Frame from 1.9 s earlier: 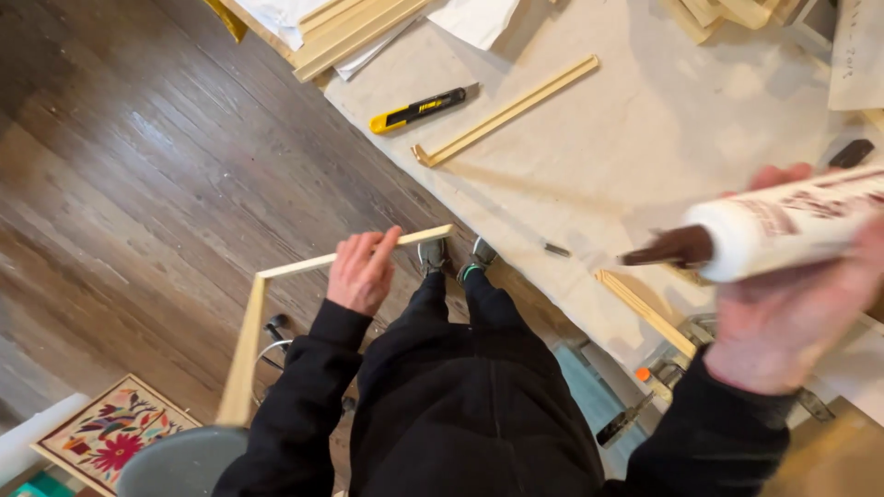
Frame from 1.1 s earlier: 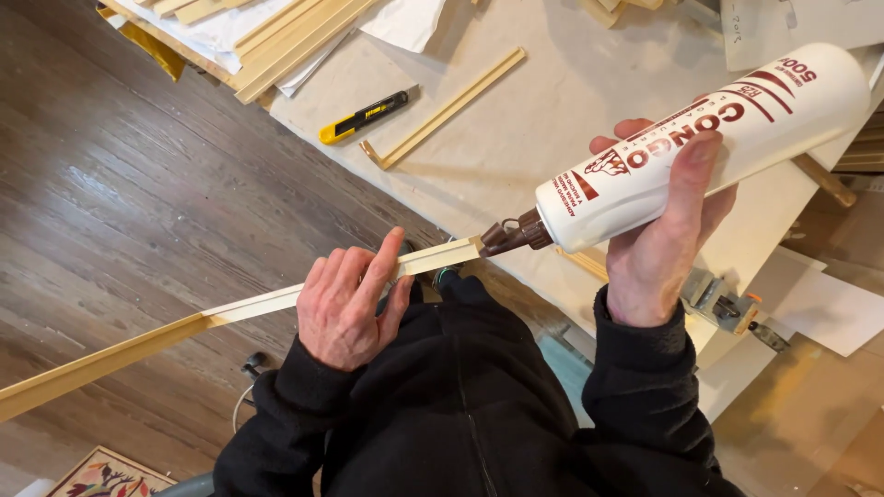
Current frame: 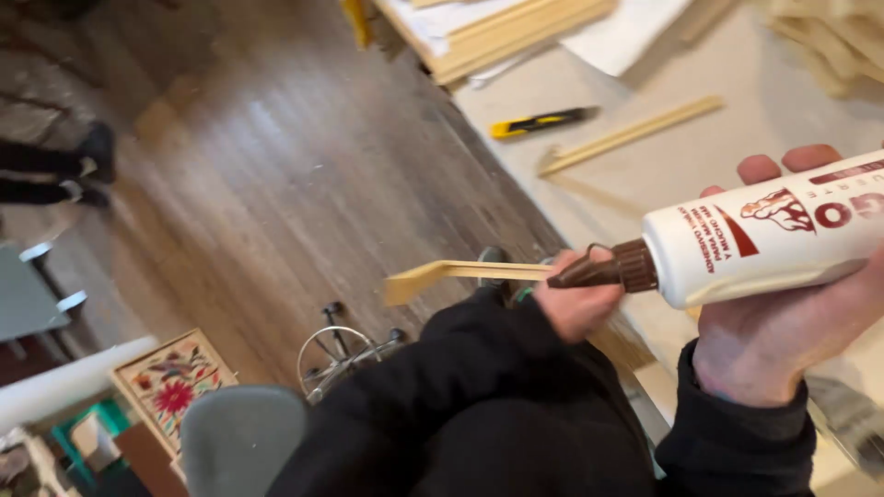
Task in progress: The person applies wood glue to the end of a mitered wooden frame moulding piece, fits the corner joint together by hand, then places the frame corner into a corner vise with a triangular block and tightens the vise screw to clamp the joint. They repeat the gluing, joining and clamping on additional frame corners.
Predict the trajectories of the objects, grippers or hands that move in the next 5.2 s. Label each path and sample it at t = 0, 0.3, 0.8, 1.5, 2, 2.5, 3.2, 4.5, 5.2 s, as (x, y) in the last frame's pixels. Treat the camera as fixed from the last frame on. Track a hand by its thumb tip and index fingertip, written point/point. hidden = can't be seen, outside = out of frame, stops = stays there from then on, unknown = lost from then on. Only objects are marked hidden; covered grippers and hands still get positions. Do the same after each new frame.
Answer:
white glue bottle with brown nozzle: (780, 232) (714, 209) (702, 202) (746, 189) outside (750, 37) (721, 44) stops
L-shaped wooden frame half: (442, 268) (481, 268) (477, 254) (476, 249) (352, 273) (308, 275) (341, 217) (346, 207) (340, 209)
left hand: (610, 287)/(620, 278) (645, 300)/(663, 274) (643, 294)/(665, 266) (645, 293)/(668, 261) (530, 270)/(531, 236) (499, 256)/(499, 223) (507, 236)/(523, 192) (511, 245)/(527, 197) (509, 244)/(523, 199)
right hand: outside/(844, 177) (799, 243)/(773, 144) (775, 235)/(767, 126) (860, 239)/(855, 129) outside (708, 61)/(711, 48) (643, 248)/(626, 213) (644, 262)/(624, 229) (635, 257)/(614, 225)

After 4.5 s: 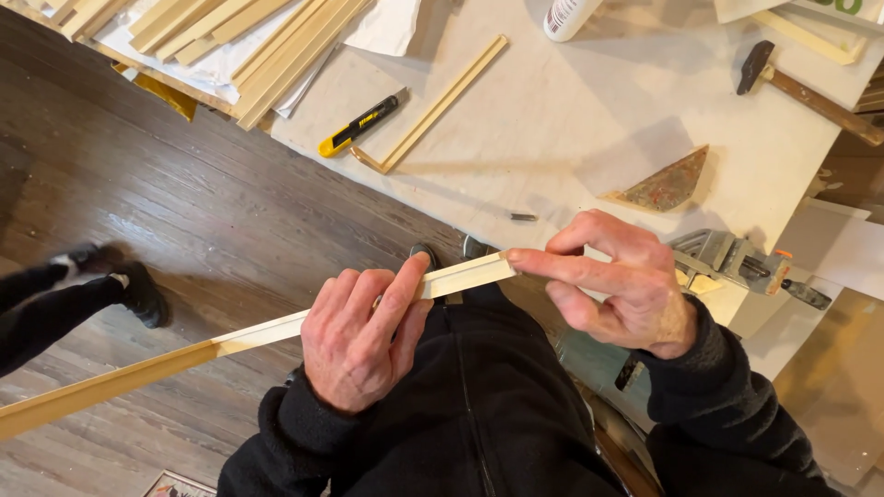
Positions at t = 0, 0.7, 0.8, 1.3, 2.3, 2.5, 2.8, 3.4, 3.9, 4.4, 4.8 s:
L-shaped wooden frame half: (217, 347) (211, 350) (214, 348) (213, 351) (215, 342) (215, 342) (216, 341) (207, 341) (167, 363) (285, 284) (314, 278)
left hand: (424, 297)/(419, 250) (421, 297)/(415, 254) (422, 298)/(417, 254) (420, 300)/(414, 256) (421, 299)/(418, 257) (420, 300)/(419, 257) (421, 302)/(418, 259) (416, 300)/(414, 256) (378, 298)/(370, 255) outside outside
right hand: (559, 273)/(527, 253) (548, 274)/(515, 253) (549, 272)/(518, 255) (559, 274)/(520, 253) (571, 281)/(531, 271) (576, 293)/(531, 278) (560, 276)/(522, 257) (560, 277)/(517, 254) (606, 256)/(567, 239) (515, 171)/(546, 49) (503, 180)/(546, 51)

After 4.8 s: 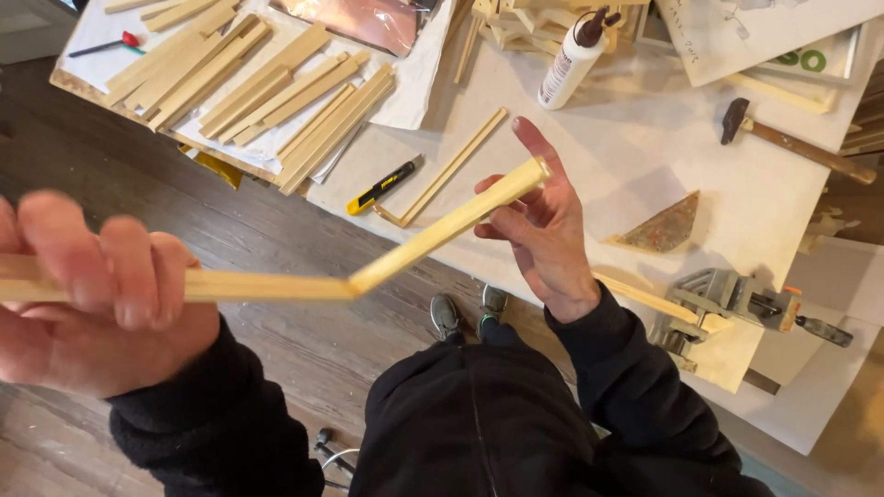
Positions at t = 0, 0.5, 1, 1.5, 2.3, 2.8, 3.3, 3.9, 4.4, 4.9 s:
L-shaped wooden frame half: (352, 289) (362, 314) (389, 287) (387, 282) (381, 284) (378, 287) (375, 285) (374, 286) (469, 247) (702, 214)
left hand: outside/(17, 275) (456, 291)/(483, 235) (458, 304)/(499, 261) (459, 308)/(495, 266) (453, 315)/(492, 269) (452, 316)/(489, 269) (452, 315)/(490, 268) (450, 315)/(489, 271) (533, 354)/(585, 341) (549, 340)/(587, 326)
right hand: (494, 213)/(521, 126) (491, 269)/(534, 180) (579, 285)/(565, 262) (582, 288)/(563, 270) (566, 283)/(549, 260) (582, 303)/(558, 283) (593, 305)/(565, 282) (587, 309)/(558, 284) (561, 274)/(554, 214) (673, 253)/(704, 196)

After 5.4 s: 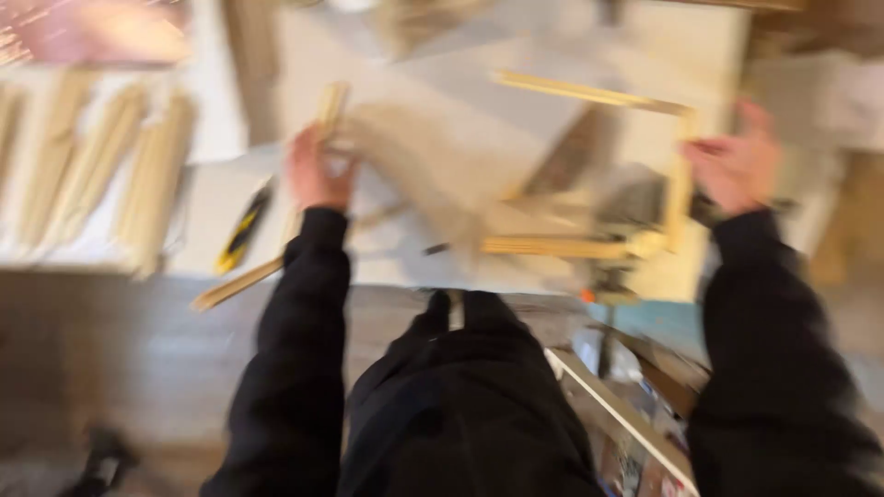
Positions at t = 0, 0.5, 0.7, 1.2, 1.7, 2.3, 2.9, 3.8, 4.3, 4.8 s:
L-shaped wooden frame half: (687, 112) (656, 117) (666, 119) (665, 118) (552, 173) stops
L-shaped wooden frame half: (287, 257) (232, 288) (212, 291) (179, 345) (83, 417) (23, 467) (16, 471) (21, 463) stops
left hand: (348, 166)/(301, 128) (288, 171)/(289, 142) (295, 192)/(298, 164) (307, 249)/(305, 218) (279, 336)/(278, 291) (259, 384)/(247, 346) (256, 395)/(245, 355) (254, 398)/(246, 357) stops
right hand: (687, 130)/(714, 100) (648, 147)/(702, 102) (655, 149)/(710, 107) (660, 147)/(713, 111) (399, 287)/(372, 269) (379, 327)/(345, 324) (351, 330)/(317, 324) (376, 334)/(337, 331) (384, 338)/(339, 339) (381, 343)/(333, 336)

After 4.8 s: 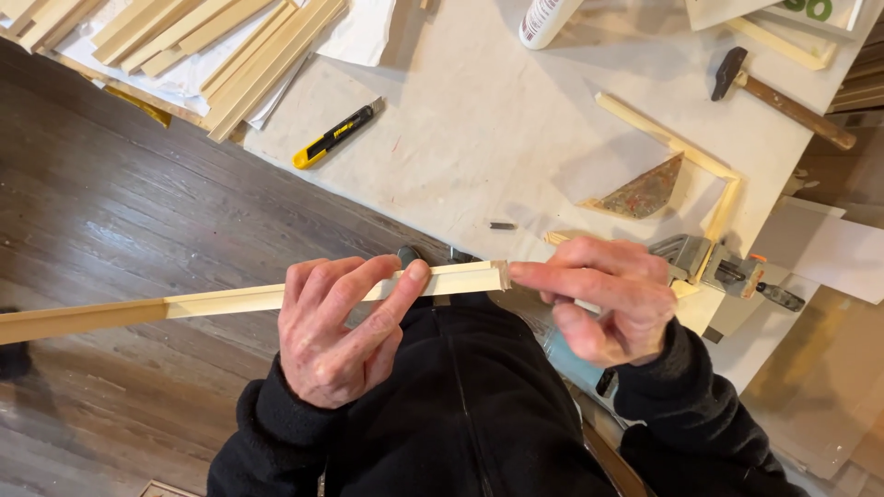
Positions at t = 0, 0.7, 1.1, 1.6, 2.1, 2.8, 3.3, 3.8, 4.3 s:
L-shaped wooden frame half: (167, 308) (152, 281) (379, 286) (335, 298) (310, 297) (302, 298) (303, 299) (299, 295) (297, 292)
left hand: (386, 315)/(419, 267) (144, 411)/(148, 313) (51, 410)/(31, 353) (440, 283)/(459, 214) (428, 298)/(474, 241) (423, 304)/(471, 243) (422, 306)/(473, 246) (423, 299)/(470, 238) (421, 297)/(471, 237)
right hand: (558, 292)/(524, 270) (551, 165)/(564, 95) (514, 205)/(559, 81) (473, 257)/(551, 132) (576, 259)/(562, 230) (568, 256)/(547, 233) (575, 261)/(556, 233) (584, 274)/(559, 251) (585, 270)/(557, 240)

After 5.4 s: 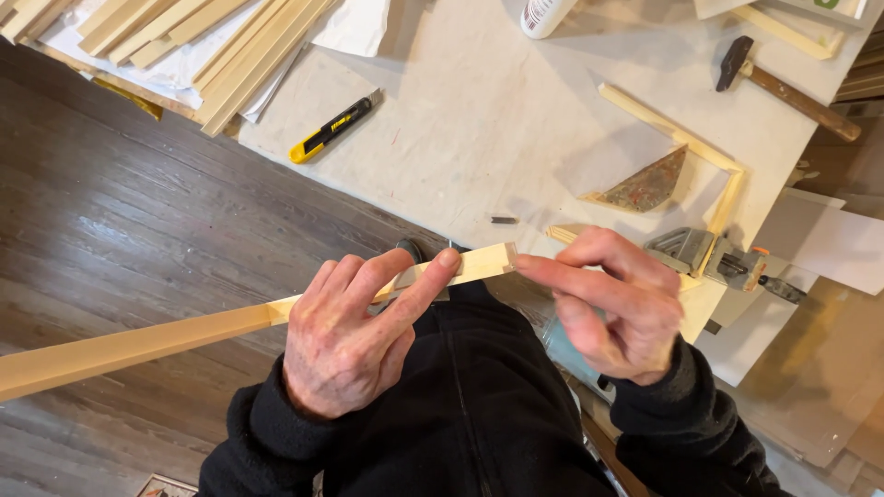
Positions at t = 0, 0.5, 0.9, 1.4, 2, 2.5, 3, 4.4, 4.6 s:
L-shaped wooden frame half: (274, 313) (285, 313) (342, 357) (435, 385) (684, 328) (575, 258) (732, 227) stops
left hand: (399, 314)/(446, 256) (369, 301)/(407, 245) (320, 323)/(335, 297) (363, 357)/(331, 331) (560, 157)/(570, 122) (544, 144)/(542, 135) (602, 211)/(584, 164) (442, 320)/(529, 198) (442, 329)/(525, 205)
right hand: (564, 285)/(535, 257) (525, 295)/(494, 286) (473, 281)/(488, 247) (465, 335)/(465, 304) (671, 470)/(667, 440) (724, 461)/(716, 428) (781, 409)/(734, 370) (594, 409)/(571, 319) (607, 423)/(591, 338)

